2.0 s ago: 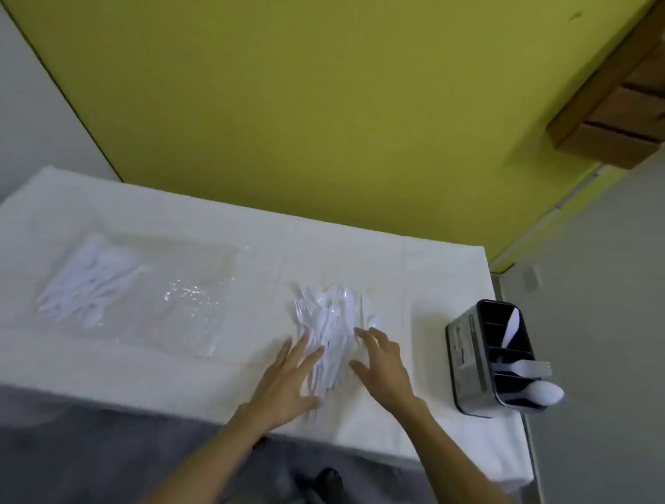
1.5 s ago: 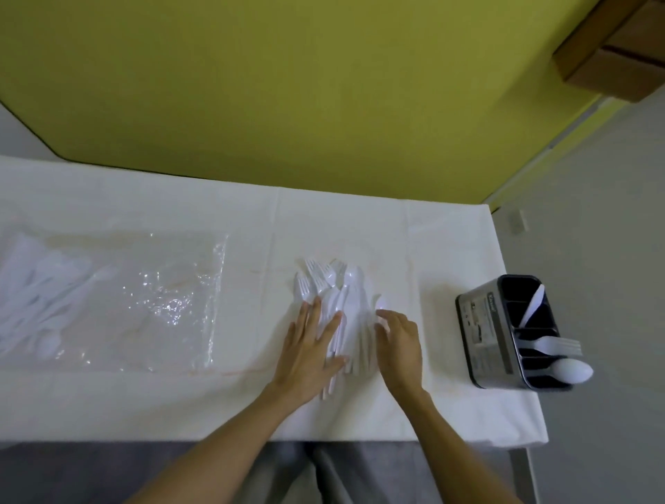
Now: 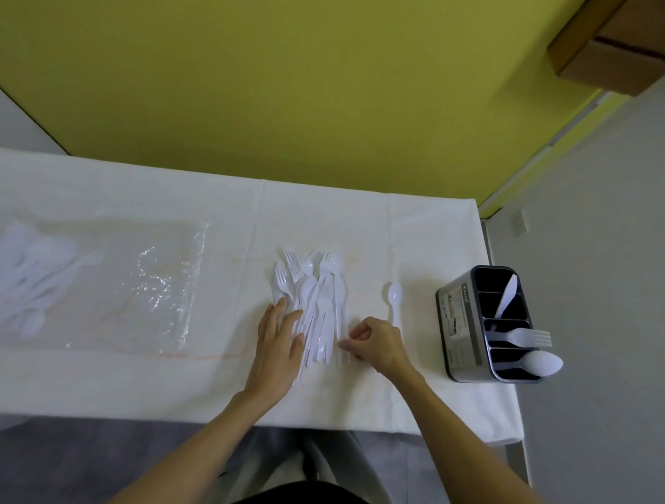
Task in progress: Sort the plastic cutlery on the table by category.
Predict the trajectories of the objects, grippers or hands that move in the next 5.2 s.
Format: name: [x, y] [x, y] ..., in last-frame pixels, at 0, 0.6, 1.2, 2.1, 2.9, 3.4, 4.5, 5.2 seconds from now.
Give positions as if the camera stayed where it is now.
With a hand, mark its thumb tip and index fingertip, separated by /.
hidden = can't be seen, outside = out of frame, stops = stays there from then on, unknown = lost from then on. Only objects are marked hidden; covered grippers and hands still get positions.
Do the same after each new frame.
white plastic spoon: hidden [347, 309] [352, 316] [374, 282] stops
white plastic spoon: hidden hidden hidden [343, 309] [384, 294] [390, 295] stops
bunch of white plastic knives: hidden hidden [292, 278] [274, 290] [278, 291] [279, 293] [293, 296] [285, 298]
left hand: [299, 333]/[302, 311] [308, 296]/[312, 286] [296, 282]/[306, 282] [279, 300]/[293, 301] [282, 303]/[296, 302] [283, 304]/[297, 304] [301, 314]/[308, 313] [292, 312]/[297, 314]
right hand: [341, 343]/[354, 339] [347, 342]/[360, 340] [350, 317]/[349, 311] [344, 324]/[350, 334] [369, 315]/[367, 326] [368, 316]/[372, 333] [353, 310]/[353, 319] [344, 322]/[348, 325]

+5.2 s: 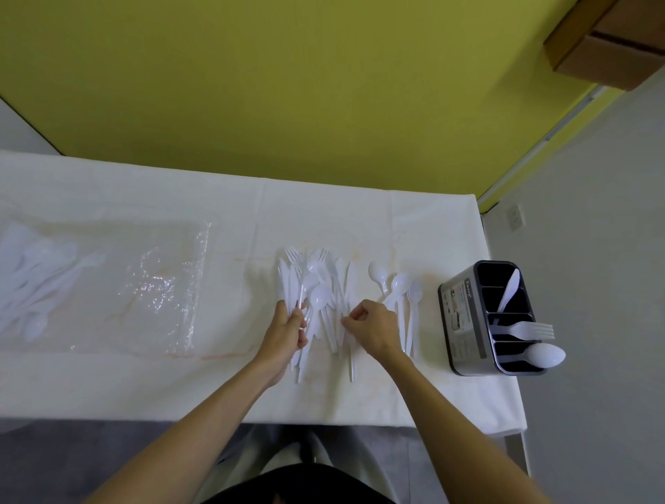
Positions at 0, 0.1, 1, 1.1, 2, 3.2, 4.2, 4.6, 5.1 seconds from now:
bunch of white plastic knives: [290, 296] [290, 296] [300, 296] [300, 296] [289, 299] [273, 298] [280, 291] [288, 285] [277, 286]
left hand: [297, 310]/[302, 312] [298, 307]/[304, 313] [312, 308]/[313, 302] [312, 307]/[317, 302] [298, 307]/[304, 306] [288, 301]/[297, 302] [295, 304]/[298, 310] [303, 305]/[311, 305] [288, 301]/[295, 305]
right hand: [348, 319]/[352, 322] [366, 320]/[369, 326] [329, 343]/[341, 346] [321, 344]/[332, 348] [358, 331]/[366, 341] [353, 311]/[357, 311] [364, 333]/[371, 337] [343, 318]/[345, 330] [328, 314]/[340, 334]

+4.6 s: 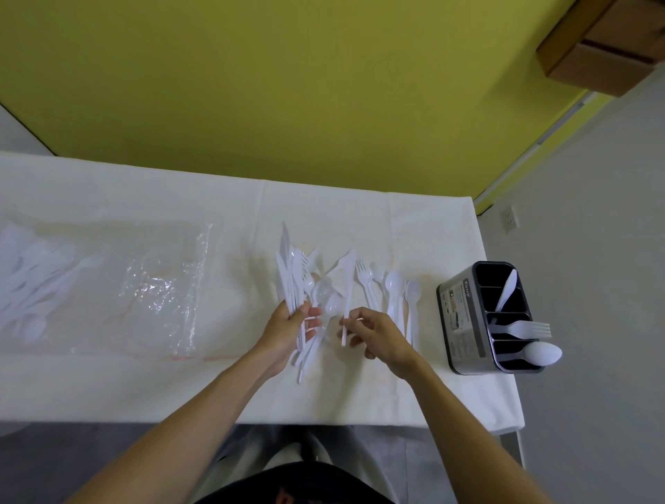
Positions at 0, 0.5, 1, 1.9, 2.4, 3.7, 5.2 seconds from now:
bunch of white plastic knives: [290, 286] [278, 286] [268, 291] [269, 292] [265, 293] [263, 297] [268, 302]
white plastic fork: hidden hidden [298, 295] [298, 295] [298, 295] [304, 285] [299, 269]
left hand: [304, 306]/[312, 306] [290, 301]/[296, 305] [279, 304]/[283, 304] [281, 308]/[286, 307] [274, 311]/[280, 310] [276, 314]/[277, 313] [278, 324]/[278, 322]
right hand: [345, 318]/[347, 330] [329, 314]/[341, 334] [358, 306]/[372, 312] [353, 314]/[359, 315] [347, 274]/[347, 275] [327, 326]/[330, 331] [321, 295]/[327, 297]

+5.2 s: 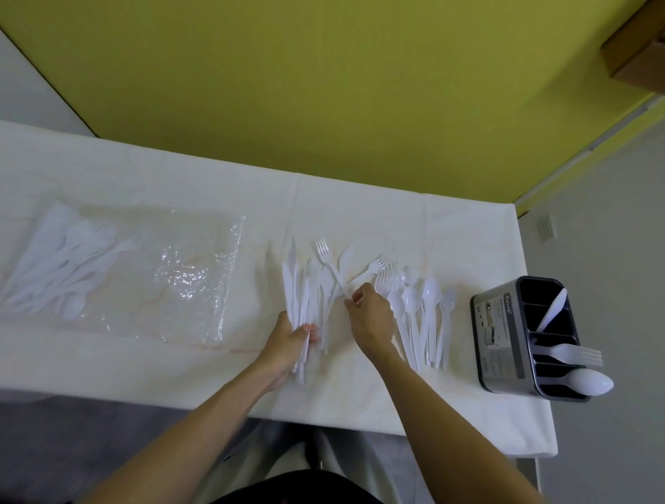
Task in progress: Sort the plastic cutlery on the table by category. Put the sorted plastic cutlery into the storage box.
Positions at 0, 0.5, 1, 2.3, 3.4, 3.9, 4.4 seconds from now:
bunch of white plastic knives: [297, 299] [290, 293] [288, 296] [265, 289] [307, 280] [402, 276] [426, 288]
small bunch of white plastic knives: hidden [326, 290] [326, 290] [332, 283] [381, 288] [639, 305] [572, 311]
left hand: [306, 323]/[306, 320] [304, 315]/[299, 310] [302, 317]/[301, 311] [283, 310]/[274, 312] [312, 304]/[310, 294] [408, 305]/[406, 297] [428, 315]/[427, 305]
right hand: [351, 297]/[356, 298] [358, 294]/[360, 272] [338, 292]/[347, 307] [301, 310]/[344, 295] [363, 309]/[368, 314] [584, 307]/[590, 313] [553, 325]/[574, 326]

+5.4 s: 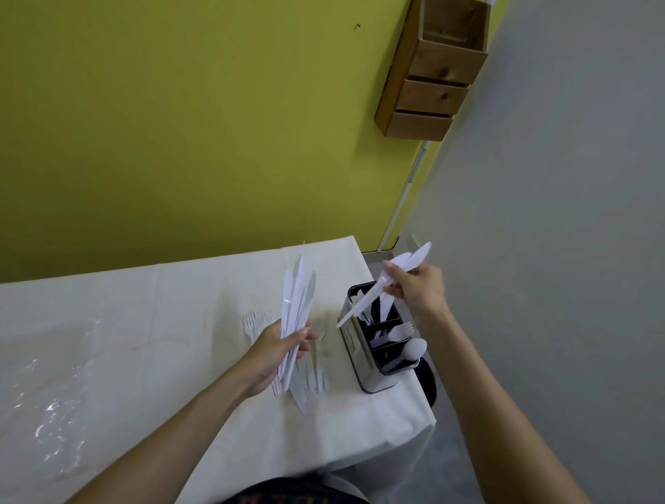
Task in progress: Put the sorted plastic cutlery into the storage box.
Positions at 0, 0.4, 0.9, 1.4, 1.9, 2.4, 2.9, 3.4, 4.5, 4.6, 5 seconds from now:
bunch of white plastic knives: [296, 312] [306, 303] [339, 299] [342, 284] [317, 284] [355, 293] [319, 278] [345, 278] [376, 273] [376, 268] [382, 300]
left hand: [306, 328]/[312, 324] [311, 318]/[319, 323] [341, 322]/[347, 327] [337, 307]/[351, 312] [315, 306]/[321, 326] [333, 310]/[338, 333] [315, 301]/[327, 308] [354, 295]/[357, 288] [369, 294]/[374, 298] [371, 295]/[378, 292] [349, 301]/[350, 290]
right hand: [385, 264]/[388, 269] [373, 297]/[387, 302] [343, 289]/[343, 292] [363, 287]/[358, 287] [412, 278]/[415, 290] [376, 263]/[376, 274] [423, 260]/[422, 270] [384, 302]/[397, 307] [373, 273]/[373, 264] [375, 267]/[374, 271] [389, 293]/[386, 266]

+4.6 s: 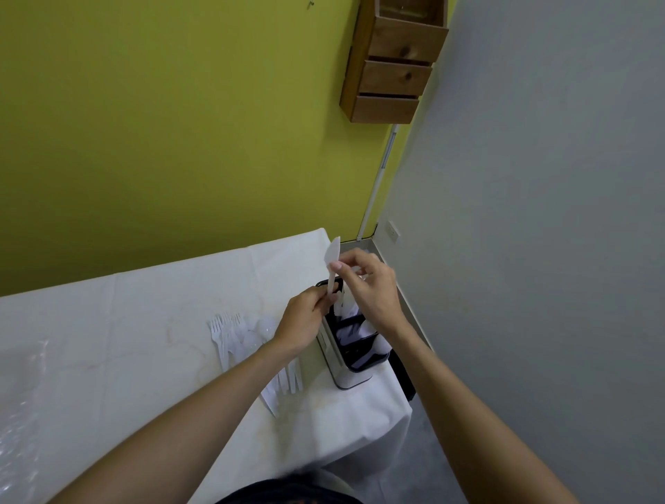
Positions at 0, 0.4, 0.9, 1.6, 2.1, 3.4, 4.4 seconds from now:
bunch of white plastic knives: [332, 265] [341, 297] [328, 295] stops
white plastic spoon: hidden hidden hidden [240, 347] [240, 347] [213, 356] [186, 363]
left hand: [334, 291]/[343, 287] [313, 299]/[315, 287] [268, 315]/[272, 305] [250, 422]/[259, 380] [247, 403]/[249, 375] [228, 382]/[222, 395] [198, 388]/[189, 386]
right hand: [334, 262]/[334, 266] [354, 288]/[348, 260] [340, 294]/[336, 292] [280, 365]/[283, 346] [298, 349]/[302, 339] [274, 357]/[279, 358] [262, 351]/[265, 348]

